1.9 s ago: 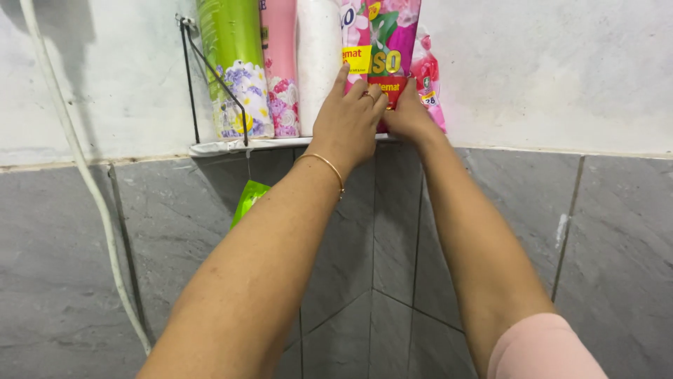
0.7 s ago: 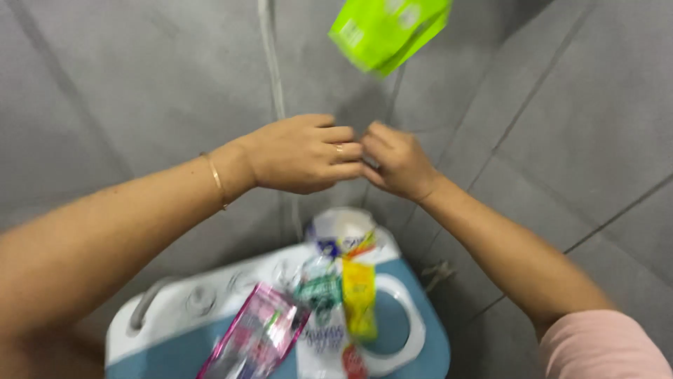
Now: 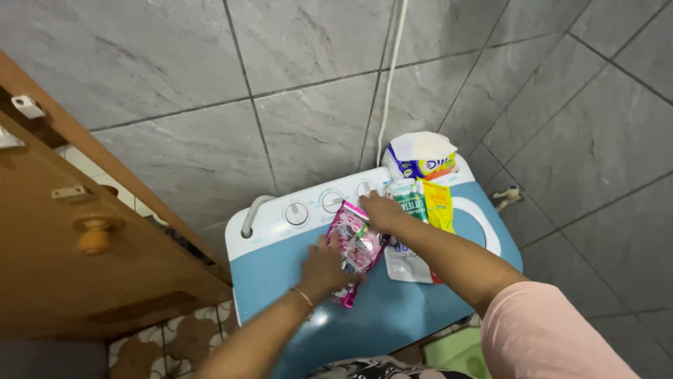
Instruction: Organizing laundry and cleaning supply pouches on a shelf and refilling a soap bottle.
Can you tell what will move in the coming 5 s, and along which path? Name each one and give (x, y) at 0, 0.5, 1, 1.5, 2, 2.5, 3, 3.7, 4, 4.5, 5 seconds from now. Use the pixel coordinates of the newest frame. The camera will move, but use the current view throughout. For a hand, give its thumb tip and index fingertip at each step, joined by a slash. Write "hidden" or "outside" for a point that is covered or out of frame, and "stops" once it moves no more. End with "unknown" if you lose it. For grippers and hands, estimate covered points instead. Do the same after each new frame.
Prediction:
pink Rinso pouch with red barcode band: (353, 251) (320, 258) (298, 216) (346, 184) (536, 44) outside hidden hidden hidden hidden hidden
left hand: (360, 276)/(332, 233) (304, 253)/(317, 251) (267, 204)/(333, 210) (320, 215)/(351, 173) (442, 132)/(474, 94) outside outside outside outside outside outside
right hand: (369, 227)/(362, 205) (371, 209)/(368, 200) (355, 150)/(340, 151) (380, 70)/(380, 70) (509, 137)/(526, 45) outside outside outside unknown

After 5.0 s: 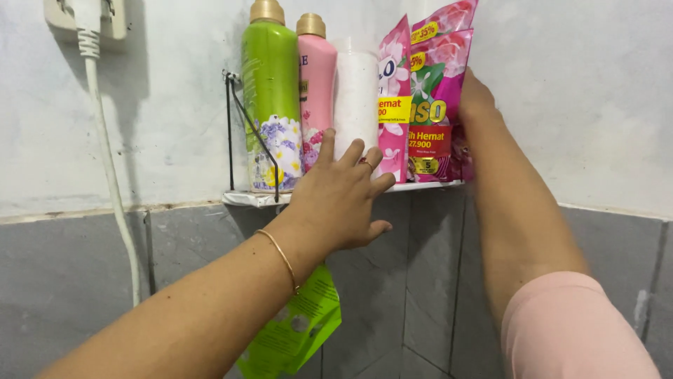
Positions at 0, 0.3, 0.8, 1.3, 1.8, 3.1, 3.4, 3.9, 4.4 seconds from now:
pink Rinso pouch with red barcode band: (444, 25) (448, 33) (458, 39) (460, 48) (484, 64) (456, 56) (459, 62) (446, 38) hidden
left hand: (387, 233)/(385, 177) (381, 233)/(381, 177) (378, 233)/(379, 178) (375, 232)/(385, 181) (373, 232)/(384, 180) (367, 232)/(378, 183) (366, 229)/(379, 182) (362, 226)/(379, 183) (360, 225)/(380, 184)
right hand: (444, 80)/(461, 77) (441, 91)/(459, 90) (454, 97)/(471, 79) (454, 124)/(448, 101) (454, 127)/(476, 91) (440, 123)/(449, 93) (433, 125)/(445, 96) (433, 128)/(444, 93) (450, 128)/(449, 103)

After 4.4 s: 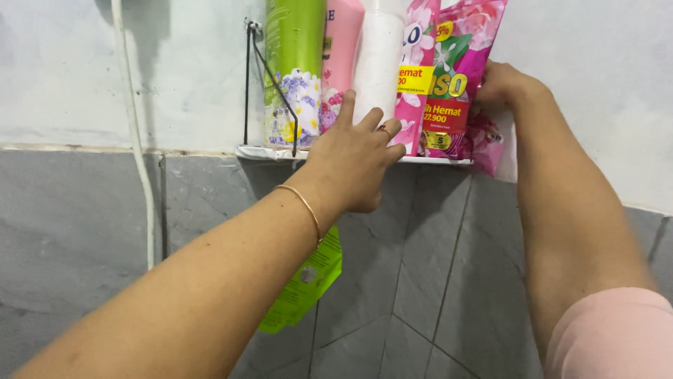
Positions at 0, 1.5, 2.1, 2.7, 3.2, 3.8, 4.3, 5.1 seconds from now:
left hand: (367, 190)/(393, 150) (370, 193)/(395, 146) (399, 232)/(420, 207) (231, 346)/(263, 311) (256, 348)/(285, 315) outside outside unknown
right hand: (468, 104)/(470, 78) (467, 84)/(462, 64) (506, 118)/(529, 73) (484, 69)/(492, 58) (479, 49)/(477, 56) (502, 110)/(520, 85) outside unknown

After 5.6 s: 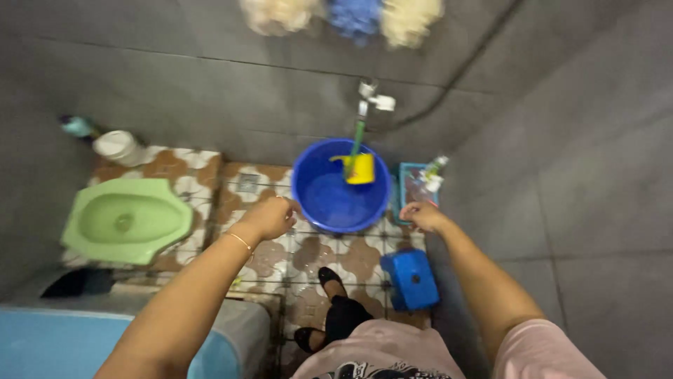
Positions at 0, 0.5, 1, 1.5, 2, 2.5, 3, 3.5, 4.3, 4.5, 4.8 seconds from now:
clear plastic soap bottle: (417, 187) (417, 187) (417, 187) (361, 181) (232, 196) (144, 335) (124, 374) outside outside outside outside
white pump dispenser with tube: hidden hidden (420, 196) (373, 163) (246, 154) (83, 296) (53, 370) outside outside outside outside
left hand: (293, 220)/(299, 214) (373, 203)/(377, 200) (371, 196)/(377, 192) (342, 205)/(331, 190) (253, 222)/(202, 194) (169, 323)/(102, 313) (154, 354)/outside outside outside outside outside
right hand: (400, 215)/(399, 215) (437, 232)/(436, 232) (415, 198)/(424, 192) (373, 164)/(373, 160) (238, 167)/(238, 162) (114, 291)/(91, 301) (84, 357)/(61, 374) outside outside outside outside

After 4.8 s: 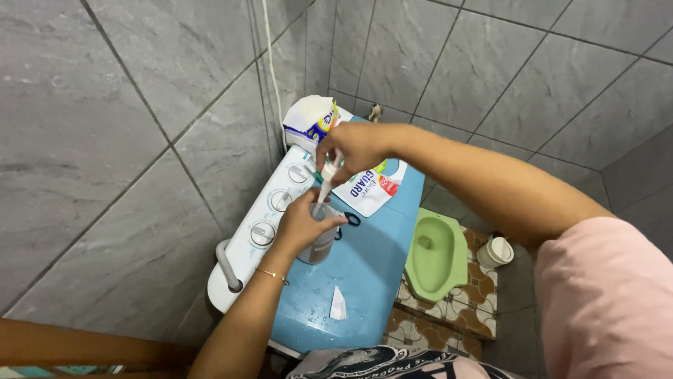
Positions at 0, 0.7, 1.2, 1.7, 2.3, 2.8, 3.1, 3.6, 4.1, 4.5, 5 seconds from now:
clear plastic soap bottle: (319, 232) (305, 223) stops
white pump dispenser with tube: (329, 174) (391, 171) (344, 237) (333, 252) stops
black-handled scissors: (347, 221) (347, 221) (347, 221) (347, 221) (347, 221) (347, 221) (343, 193) (345, 193) (359, 197) (391, 209) (380, 201)
white and green Biore Guard pouch: (363, 184) (363, 184) (363, 184) (363, 184) (363, 184) (363, 184) (363, 184) (363, 184) (363, 184) (368, 170) (379, 158)
white triangular plastic scrap: (338, 304) (338, 304) (338, 304) (338, 304) (335, 298) hidden hidden hidden hidden hidden (363, 232)
whitish rectangular plastic scrap: hidden (334, 220) (334, 220) (334, 220) (350, 236) (344, 204) (346, 208) (348, 214) (351, 222) stops
left hand: (344, 222)/(326, 197) (326, 214)/(302, 193) (331, 215)/(297, 191) (337, 246)/(317, 218) (337, 297)/(341, 288) (349, 224)/(351, 208) (344, 222)/(338, 210) (354, 215)/(348, 202) (396, 197)/(398, 190) (393, 171)/(394, 167) (347, 128)/(345, 129)
right hand: (339, 186)/(323, 169) (403, 178)/(391, 166) (340, 250)/(347, 236) (342, 223)/(349, 215) (352, 231)/(350, 225) (351, 207)/(345, 204) (353, 221)/(351, 214) (355, 230)/(358, 225) (356, 240)/(359, 223) (361, 243)/(366, 230) (377, 221)/(376, 209)

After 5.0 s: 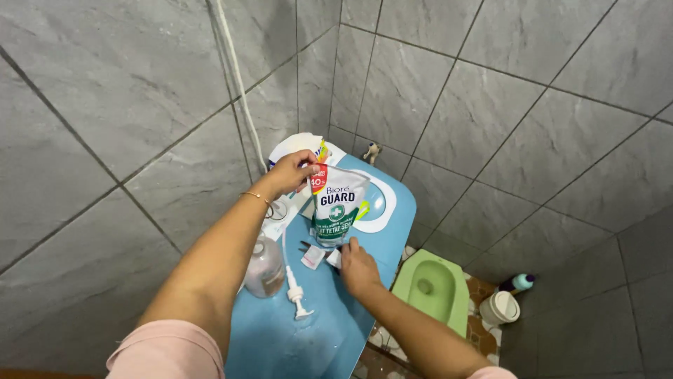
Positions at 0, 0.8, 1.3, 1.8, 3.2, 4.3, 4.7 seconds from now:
black-handled scissors: (321, 253) (344, 263) (388, 240) (368, 220) (378, 200) (296, 174) (279, 178)
white and green Biore Guard pouch: (335, 205) (332, 215) (348, 174) (339, 152) (325, 217) stops
left hand: (319, 169)/(317, 170) (325, 185)/(324, 175) (337, 116)/(336, 116) (311, 83)/(314, 83) (313, 180)/(316, 178) (308, 175)/(311, 175) (309, 171)/(312, 170)
right hand: (345, 265)/(346, 252) (367, 268)/(373, 247) (398, 214)/(383, 219) (378, 187)/(357, 180) (370, 211)/(389, 217) (349, 195)/(358, 162) (340, 198)/(345, 168)

